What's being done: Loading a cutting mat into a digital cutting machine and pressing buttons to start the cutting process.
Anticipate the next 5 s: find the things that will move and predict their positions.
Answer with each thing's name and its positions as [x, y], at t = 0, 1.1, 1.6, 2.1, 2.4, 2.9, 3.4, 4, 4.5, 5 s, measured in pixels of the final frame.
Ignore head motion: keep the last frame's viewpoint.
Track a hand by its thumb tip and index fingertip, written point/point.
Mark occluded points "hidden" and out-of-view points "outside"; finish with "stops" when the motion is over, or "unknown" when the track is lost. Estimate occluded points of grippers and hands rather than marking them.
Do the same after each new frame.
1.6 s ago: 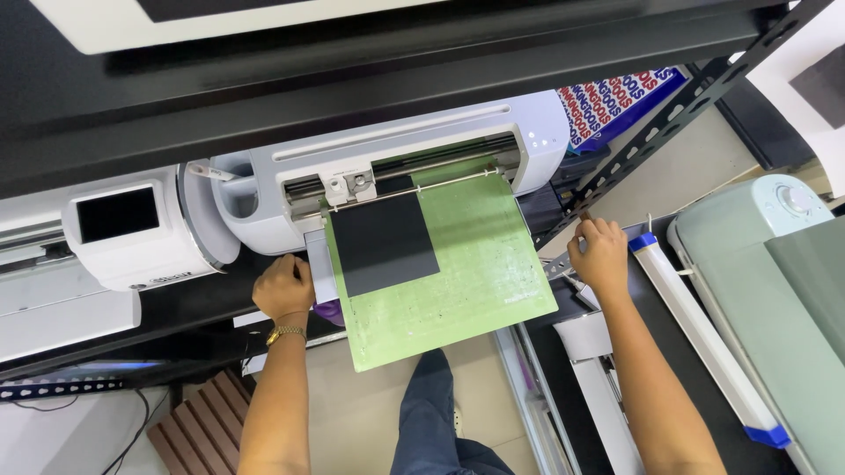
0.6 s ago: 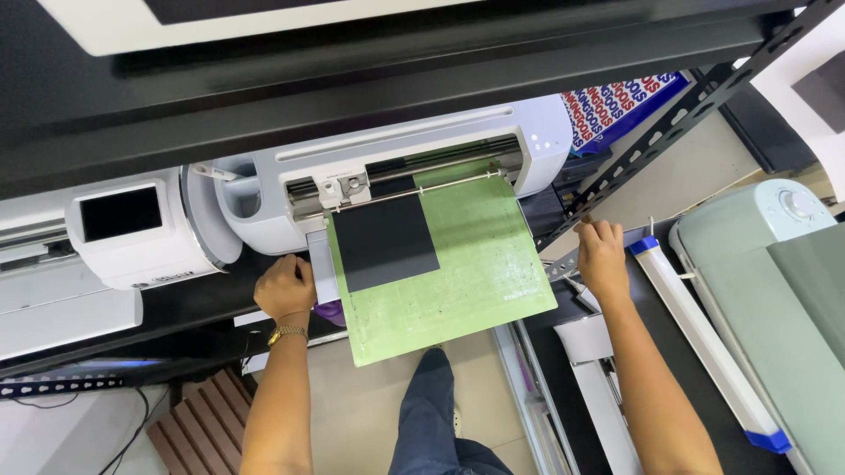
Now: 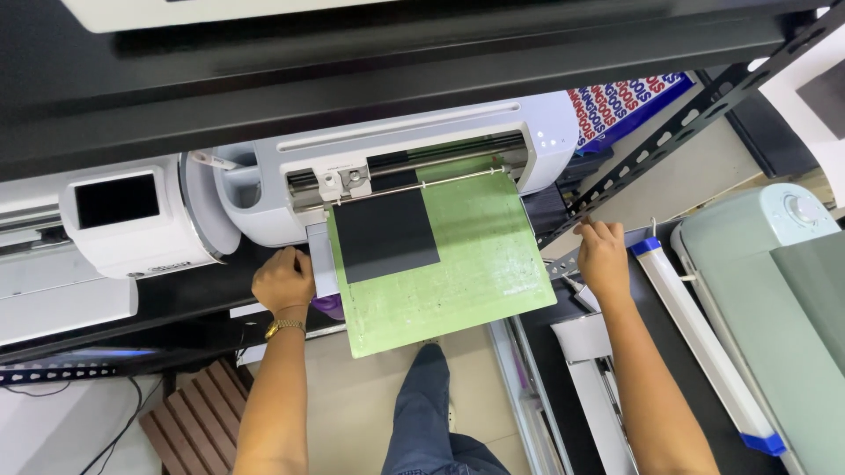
right hand: [586, 236]/[577, 236] [590, 235]/[576, 233] [586, 236]/[573, 235] [585, 235]/[570, 236] [584, 235]/[568, 238] [585, 238]/[573, 244] [586, 233]/[580, 222] [579, 234]/[588, 213] stops

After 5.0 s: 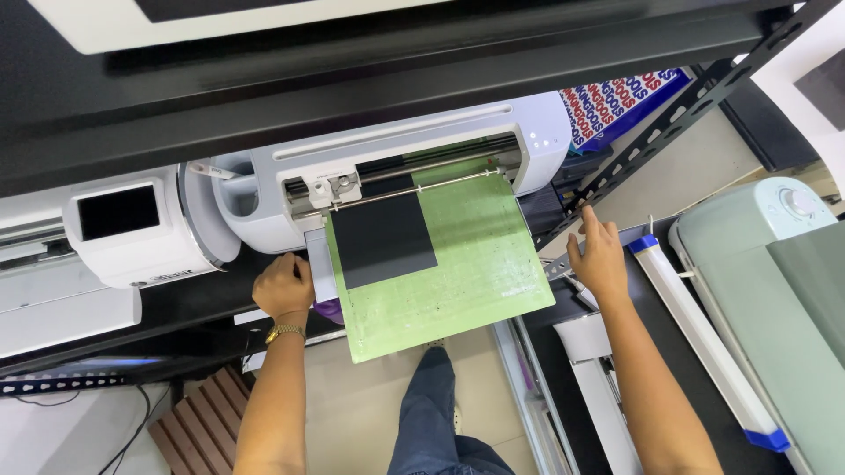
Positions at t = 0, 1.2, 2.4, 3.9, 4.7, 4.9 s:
right hand: [571, 237]/[583, 208] [569, 237]/[572, 217] [565, 242]/[583, 204] [582, 231]/[581, 230] stops

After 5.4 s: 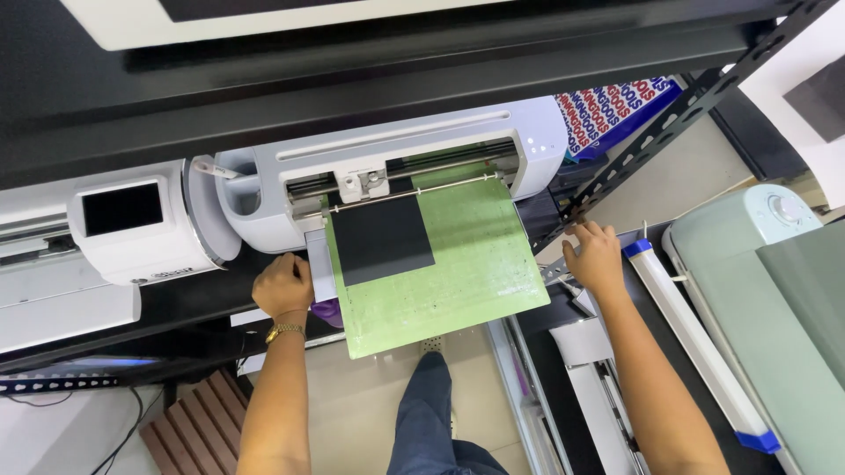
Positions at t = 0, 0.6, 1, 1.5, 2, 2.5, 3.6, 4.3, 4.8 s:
right hand: [563, 243]/[567, 235] [566, 243]/[578, 230] [561, 240]/[591, 202] stops

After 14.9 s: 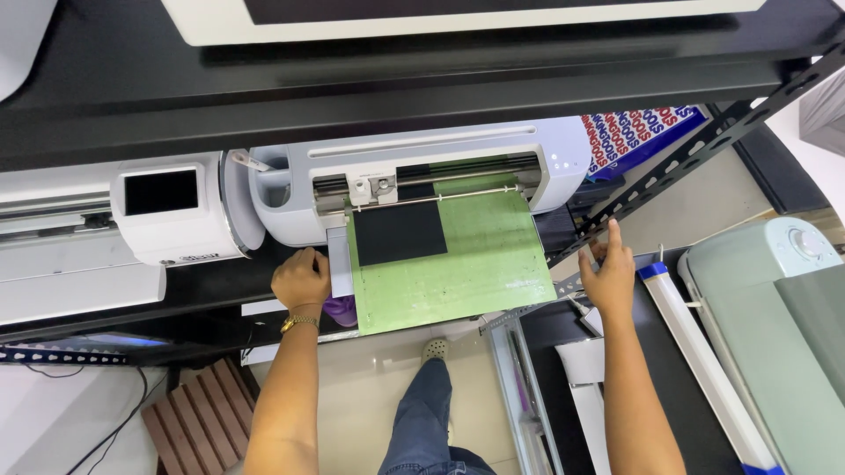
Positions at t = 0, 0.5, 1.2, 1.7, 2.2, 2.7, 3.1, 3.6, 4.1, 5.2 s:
left hand: [314, 253]/[315, 268] [315, 253]/[315, 267] [315, 253]/[316, 268] [315, 253]/[315, 268] [314, 253]/[315, 268] [316, 253]/[316, 266] [314, 253]/[315, 266] [309, 248]/[309, 271] [313, 246]/[302, 261] [319, 273]/[314, 266]

